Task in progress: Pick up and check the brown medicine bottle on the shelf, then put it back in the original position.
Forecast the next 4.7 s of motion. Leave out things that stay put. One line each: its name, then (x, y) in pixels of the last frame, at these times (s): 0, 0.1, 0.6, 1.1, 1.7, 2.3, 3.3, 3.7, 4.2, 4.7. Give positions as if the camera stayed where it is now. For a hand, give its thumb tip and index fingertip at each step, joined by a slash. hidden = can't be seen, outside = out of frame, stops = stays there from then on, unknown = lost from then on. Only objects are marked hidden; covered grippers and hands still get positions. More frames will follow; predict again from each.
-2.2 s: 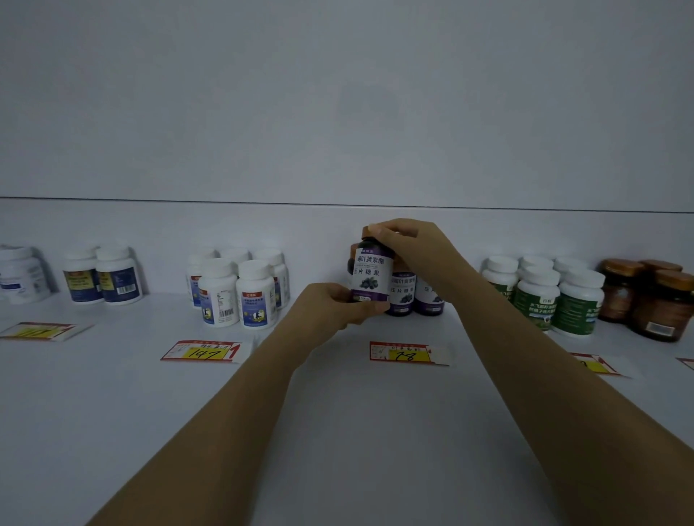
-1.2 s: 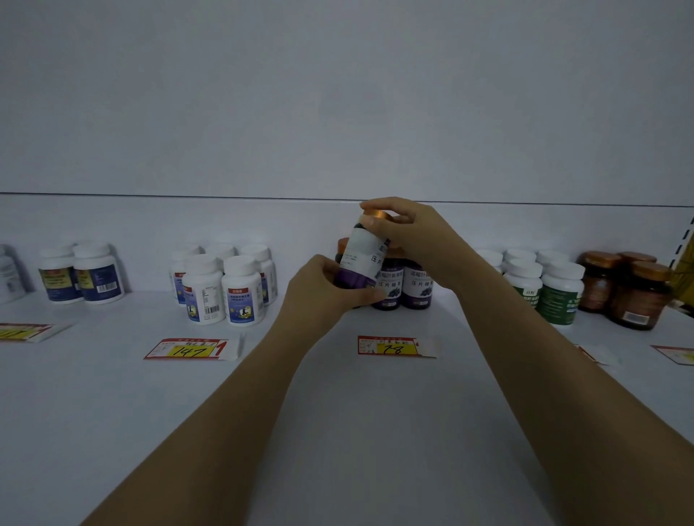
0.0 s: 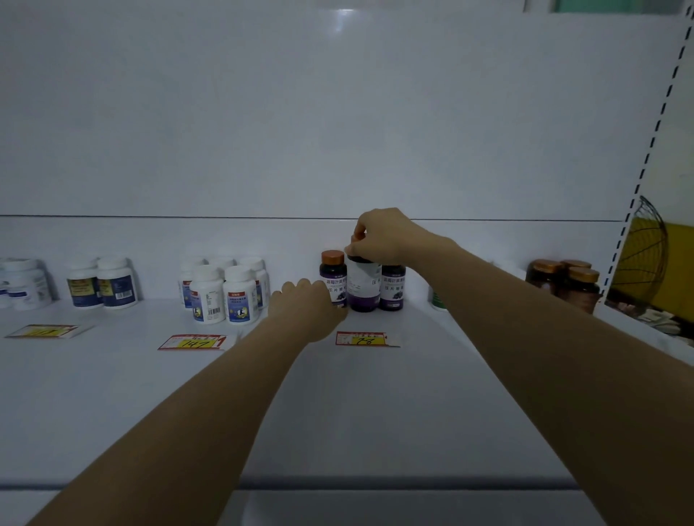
brown bottle with orange cap and purple label: (363, 278) (364, 277) (317, 260) outside outside outside outside outside outside outside
left hand: (348, 305)/(318, 296) (344, 309)/(315, 299) (305, 299)/(278, 292) outside outside outside outside outside outside outside
right hand: (350, 243)/(361, 240) (349, 245)/(360, 243) (301, 232)/(315, 227) outside outside outside outside outside outside outside

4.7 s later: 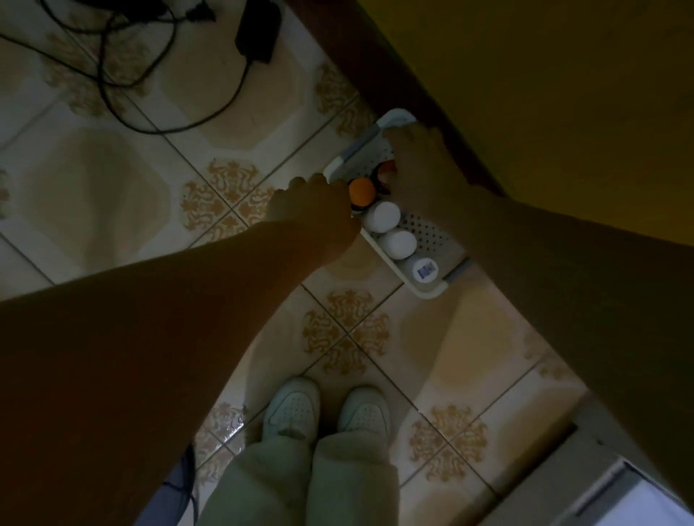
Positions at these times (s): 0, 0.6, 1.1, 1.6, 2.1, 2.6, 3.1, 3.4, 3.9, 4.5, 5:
brown bottle with orange cap and purple label: (385, 177) (425, 165) (425, 165) hidden hidden hidden hidden hidden hidden hidden hidden

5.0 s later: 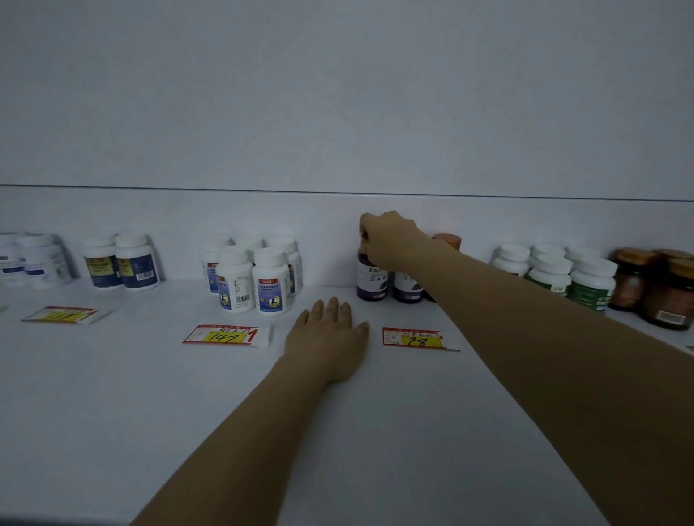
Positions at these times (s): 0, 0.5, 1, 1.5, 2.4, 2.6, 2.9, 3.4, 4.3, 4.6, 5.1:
brown bottle with orange cap and purple label: (372, 269) (377, 249) (394, 251) (398, 248) (401, 245) (416, 244) (410, 243) (409, 251) (388, 236) (364, 218) (398, 283)
left hand: (365, 320)/(346, 295) (395, 285)/(376, 267) (412, 290)/(402, 278) (412, 283)/(386, 264) (417, 283)/(387, 256) (428, 289)/(405, 261) (429, 291)/(403, 262) (428, 303)/(412, 271) (396, 281)/(388, 243) (369, 249)/(361, 210) (415, 260)/(415, 299)
right hand: (364, 241)/(368, 232) (367, 199)/(371, 203) (400, 207)/(387, 210) (393, 200)/(403, 202) (413, 198)/(413, 193) (422, 198)/(427, 191) (421, 189)/(412, 198) (414, 200)/(408, 192) (380, 236)/(391, 185) (342, 242)/(359, 186) (387, 235)/(388, 255)

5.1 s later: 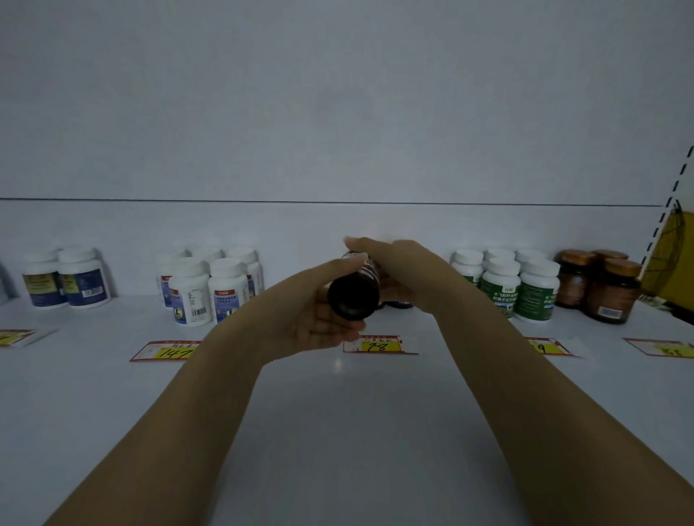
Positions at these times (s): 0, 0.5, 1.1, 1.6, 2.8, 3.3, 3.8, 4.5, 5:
brown bottle with orange cap and purple label: (355, 289) (352, 257) (330, 248) (333, 277) (339, 268) stops
brown bottle with orange cap and purple label: (372, 281) (372, 281) (372, 281) (372, 281) (373, 259) (380, 282) (381, 272) (392, 261) (393, 260)
left hand: (365, 265)/(370, 304) (371, 300)/(356, 273) (328, 320)/(308, 297) (329, 324)/(309, 301) (370, 305)/(355, 269) (395, 320)/(394, 296) (395, 314)/(390, 289) (394, 312)/(387, 283) (401, 309)/(388, 282)
right hand: (342, 241)/(346, 262) (342, 215)/(355, 205) (322, 219)/(333, 213) (320, 250)/(339, 241) (361, 215)/(369, 203) (374, 232)/(372, 245) (375, 222)/(374, 234) (395, 215)/(396, 202) (397, 206)/(395, 199)

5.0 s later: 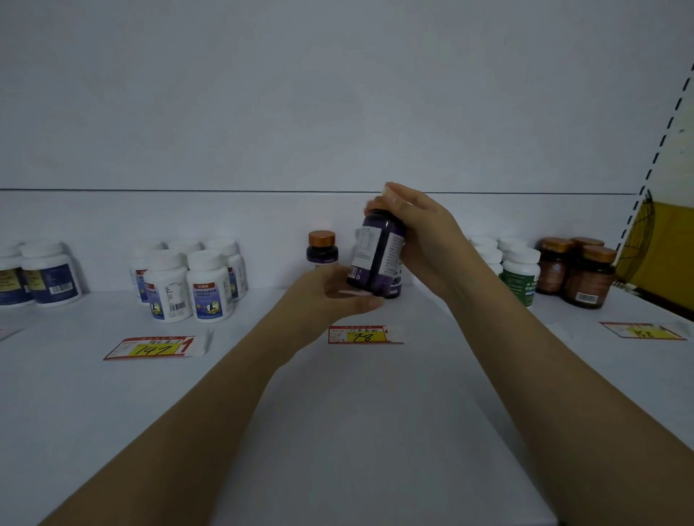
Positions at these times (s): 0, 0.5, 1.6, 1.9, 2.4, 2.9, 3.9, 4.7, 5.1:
brown bottle with orange cap and purple label: (377, 248) (377, 242) (346, 239) (310, 217) (379, 270) (370, 247) (337, 256) stops
brown bottle with orange cap and purple label: (395, 283) (395, 283) (395, 283) (395, 283) (395, 283) (395, 283) (395, 283) (378, 267) (381, 241)
left hand: (386, 298)/(372, 272) (384, 293)/(364, 268) (358, 287)/(341, 241) (329, 248)/(306, 197) (385, 250)/(383, 283) (383, 298)/(369, 272) (317, 316)/(292, 294) (317, 319)/(292, 298) (315, 312)/(294, 300)
right hand: (381, 194)/(379, 187) (382, 196)/(371, 197) (335, 234)/(341, 184) (306, 245)/(325, 186) (368, 232)/(370, 253) (364, 203)/(375, 200) (339, 234)/(356, 229) (380, 238)/(384, 233) (381, 209)/(382, 205)

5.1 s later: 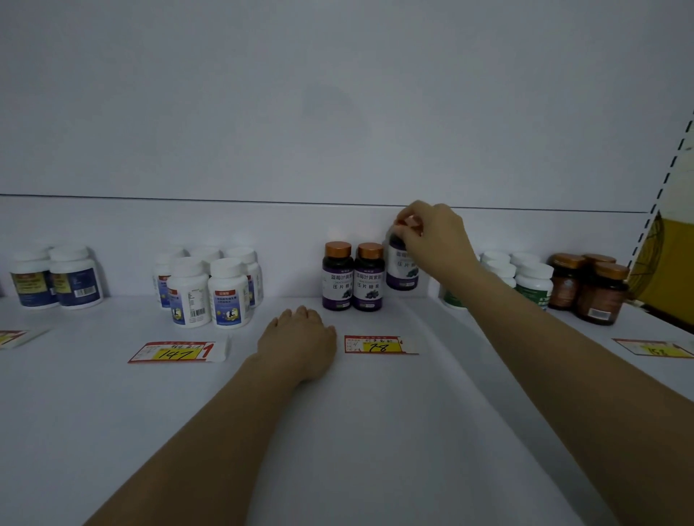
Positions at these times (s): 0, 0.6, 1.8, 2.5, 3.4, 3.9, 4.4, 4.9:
brown bottle with orange cap and purple label: (403, 255) (385, 269) (377, 249) (404, 259) (370, 253) (419, 236) (414, 261) (400, 264)
left hand: (331, 322)/(309, 309) (397, 322)/(393, 299) (387, 292)/(352, 255) (402, 301)/(399, 276) (377, 291)/(357, 253) (422, 285)/(402, 248) (417, 292)/(393, 271) (401, 309)/(391, 270)
right hand: (397, 223)/(398, 218) (378, 210)/(379, 228) (377, 217)/(377, 201) (400, 214)/(395, 188) (372, 253)/(367, 208) (423, 193)/(405, 194) (415, 215)/(402, 223) (401, 223)/(395, 215)

